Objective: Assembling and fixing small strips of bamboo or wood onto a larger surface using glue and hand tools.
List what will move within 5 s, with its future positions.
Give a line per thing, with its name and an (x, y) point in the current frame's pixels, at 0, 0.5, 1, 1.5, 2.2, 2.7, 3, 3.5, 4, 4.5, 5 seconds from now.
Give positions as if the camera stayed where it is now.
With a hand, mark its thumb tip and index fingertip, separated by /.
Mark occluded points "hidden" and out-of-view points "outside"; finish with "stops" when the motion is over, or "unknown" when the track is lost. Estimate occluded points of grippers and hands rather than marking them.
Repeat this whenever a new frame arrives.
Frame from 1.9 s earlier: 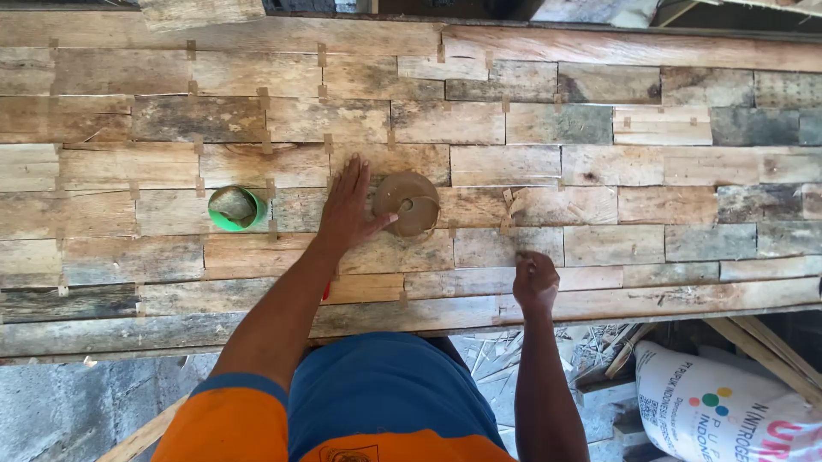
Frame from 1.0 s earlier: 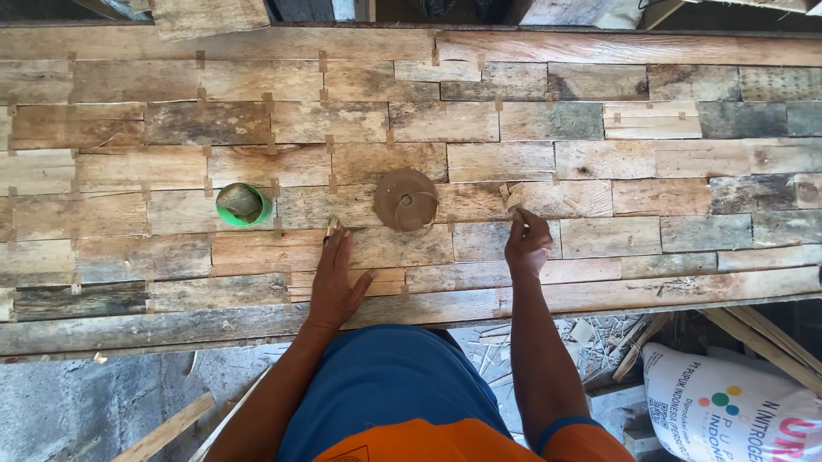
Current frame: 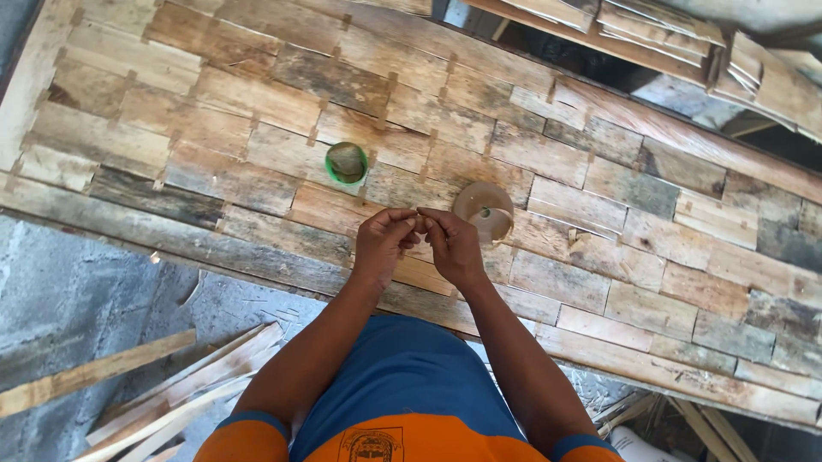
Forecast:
small brown paper tape strip: (417, 213) (372, 206) (355, 179) (361, 171) (372, 171) (364, 168) (367, 170) (367, 171) (364, 172) (368, 173) (371, 182)
left hand: (411, 220)/(414, 213) (370, 206)/(366, 196) (348, 184)/(342, 176) (360, 173)/(332, 170) (361, 165)/(348, 175) (353, 176)/(333, 156) (358, 175)/(338, 152) (356, 173)/(333, 153) (355, 175)/(336, 155) (354, 175)/(336, 156) (370, 182)/(342, 161)
right hand: (428, 221)/(421, 209) (382, 208)/(379, 200) (365, 182)/(360, 177) (362, 170)/(370, 155) (376, 168)/(386, 159) (368, 164)/(376, 148) (370, 166)/(373, 151) (360, 169)/(374, 157) (365, 161)/(372, 161) (366, 170)/(372, 159) (382, 180)/(385, 180)

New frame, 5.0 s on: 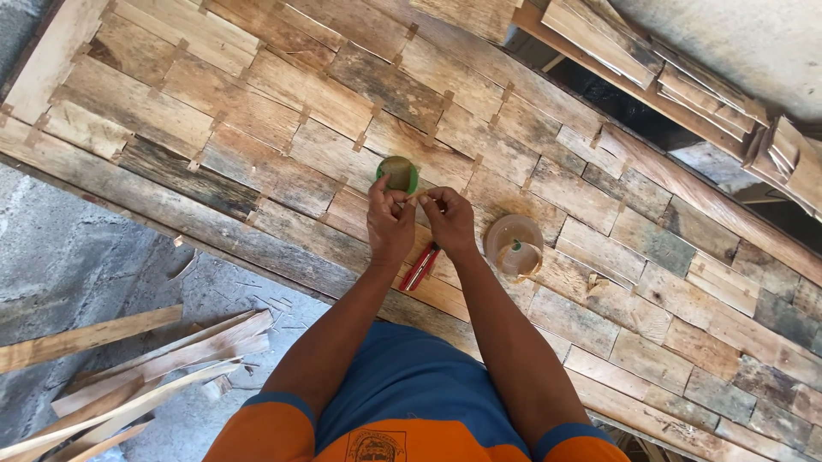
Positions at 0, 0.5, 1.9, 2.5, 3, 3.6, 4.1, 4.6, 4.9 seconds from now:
small brown paper tape strip: (411, 198) (453, 213) (531, 159) (528, 160) (527, 161) (530, 161) (538, 135) (539, 146) (540, 153)
left hand: (413, 199)/(388, 174) (454, 218)/(436, 195) (392, 247)/(369, 229) (393, 246)/(370, 228) (393, 247)/(368, 228) (396, 245)/(372, 226) stops
right hand: (422, 199)/(425, 198) (463, 206)/(462, 209) (540, 152)/(543, 152) (533, 156)/(543, 153) (535, 152)/(545, 155) (532, 159)/(546, 155) (565, 117)/(544, 129) (567, 106)/(550, 117) (568, 109)/(550, 118)

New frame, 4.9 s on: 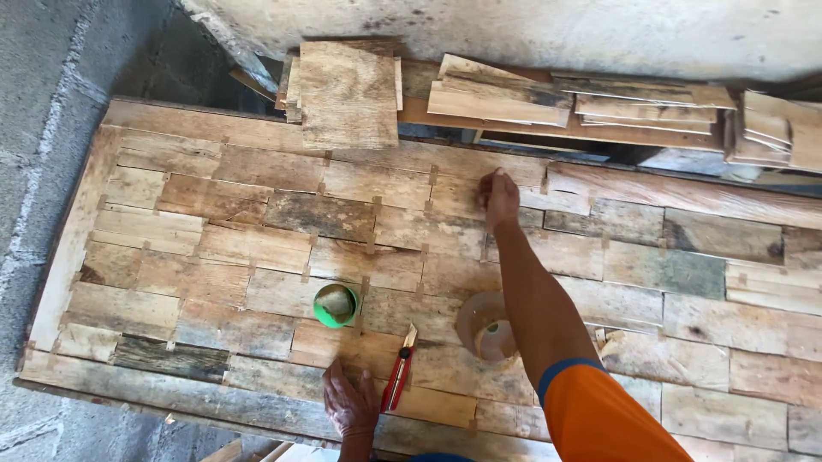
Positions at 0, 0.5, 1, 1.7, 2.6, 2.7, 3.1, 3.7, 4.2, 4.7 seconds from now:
small brown paper tape strip: hidden hidden (598, 352) (605, 354) (584, 375) (558, 380) (445, 375) (391, 345) (363, 324) (358, 316)
left hand: (365, 371)/(335, 358) (365, 370)/(335, 356) (355, 368)/(331, 352) (357, 369)/(334, 351) (372, 371)/(356, 355) (390, 371)/(381, 358) (441, 368)/(442, 358) (381, 349)/(372, 335) (356, 335)/(347, 321) (358, 325)/(338, 312)
right hand: (501, 169)/(487, 183) (579, 318)/(582, 317) (600, 374)/(603, 368) (602, 362)/(614, 350) (585, 374)/(588, 369) (566, 373)/(568, 367) (450, 392)/(447, 384) (405, 350)/(400, 338) (369, 323)/(370, 319) (364, 314)/(368, 303)

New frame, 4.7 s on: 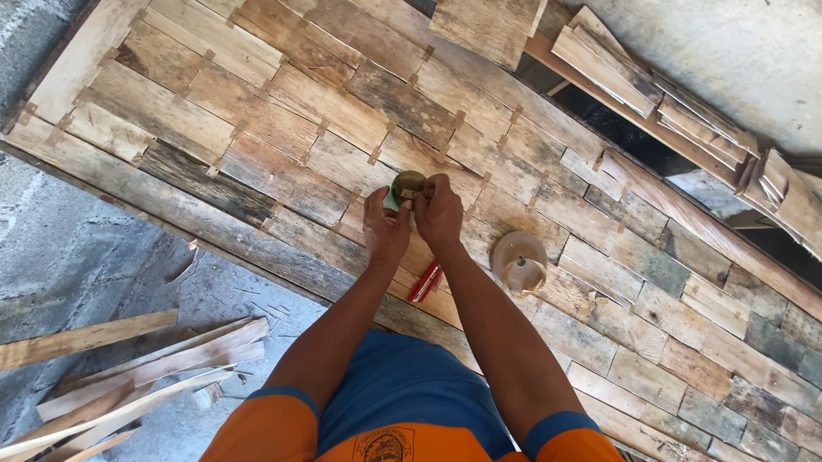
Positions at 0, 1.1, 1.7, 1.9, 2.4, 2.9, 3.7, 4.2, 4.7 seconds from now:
small brown paper tape strip: (410, 195) (420, 192) stops
left hand: (409, 203)/(388, 186) (415, 190)/(394, 189) (424, 193)/(396, 184) (420, 188)/(398, 187) (412, 190)/(389, 178) (423, 195)/(418, 177) (415, 192)/(404, 177) stops
right hand: (419, 194)/(429, 184) (422, 195)/(434, 194) (428, 191)/(438, 186) (427, 192)/(437, 186) (438, 196)/(451, 190) (436, 191)/(445, 179) (421, 192)/(432, 184) (425, 187)/(432, 183) (430, 189)/(434, 180)

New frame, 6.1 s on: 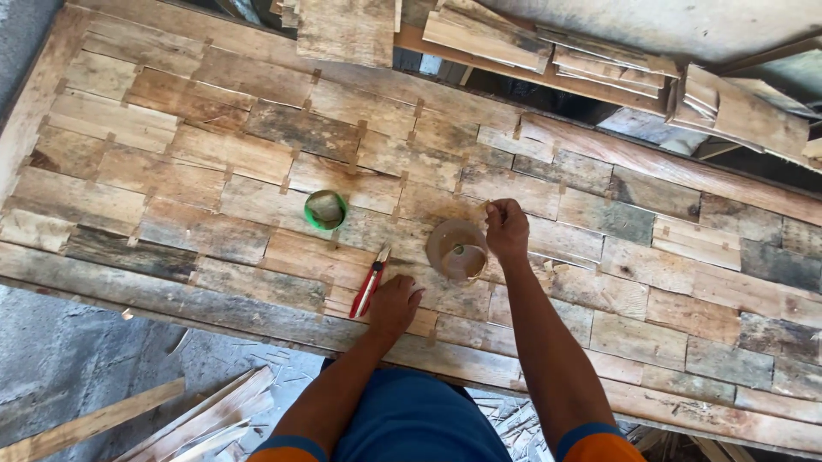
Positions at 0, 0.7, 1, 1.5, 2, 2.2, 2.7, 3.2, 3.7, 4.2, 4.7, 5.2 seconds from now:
small brown paper tape strip: (487, 205) (480, 130) stops
right hand: (490, 204)/(492, 207) (482, 126)/(485, 126) (483, 125)/(486, 125) (481, 127)/(486, 124) (477, 128)/(489, 123) (486, 125)/(494, 123) (476, 122)/(494, 126) (476, 123)/(493, 124) (472, 133)/(490, 116) (472, 134)/(492, 122) (480, 123)/(496, 129) (475, 124)/(496, 124)

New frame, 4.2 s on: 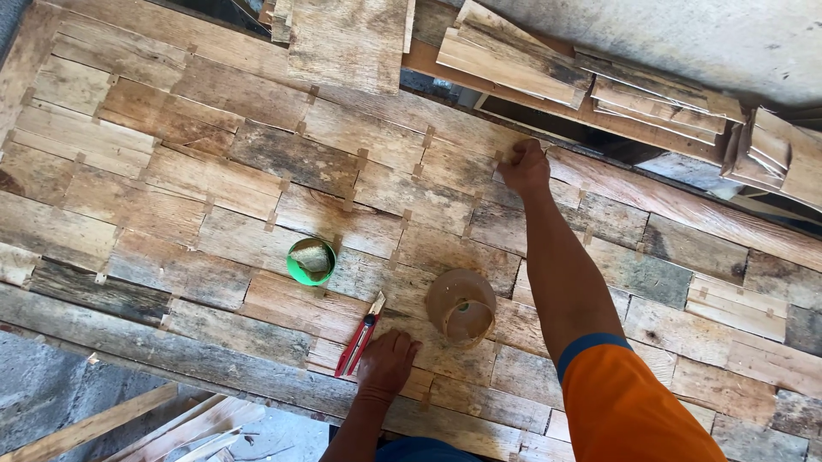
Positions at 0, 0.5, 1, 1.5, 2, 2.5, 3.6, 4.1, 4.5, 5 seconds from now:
small brown paper tape strip: hidden hidden hidden hidden (561, 329) (561, 329) (568, 358) (559, 355) (457, 350) (370, 326)
left hand: (419, 344)/(406, 342) (421, 345)/(409, 342) (420, 343)/(410, 340) (419, 339)/(407, 336) (419, 338)/(406, 329) (421, 338)/(409, 319) (419, 357)/(410, 336) (420, 371)/(413, 349) (442, 346)/(440, 323) (371, 313)/(372, 306)
right hand: (494, 162)/(518, 149) (504, 147)/(523, 155) (498, 150)/(523, 151) (519, 169)/(526, 159) (543, 345)/(541, 342) (539, 372)/(544, 363) (548, 344)/(567, 340) (571, 337)/(566, 335) (475, 326)/(468, 330) (383, 308)/(384, 309)

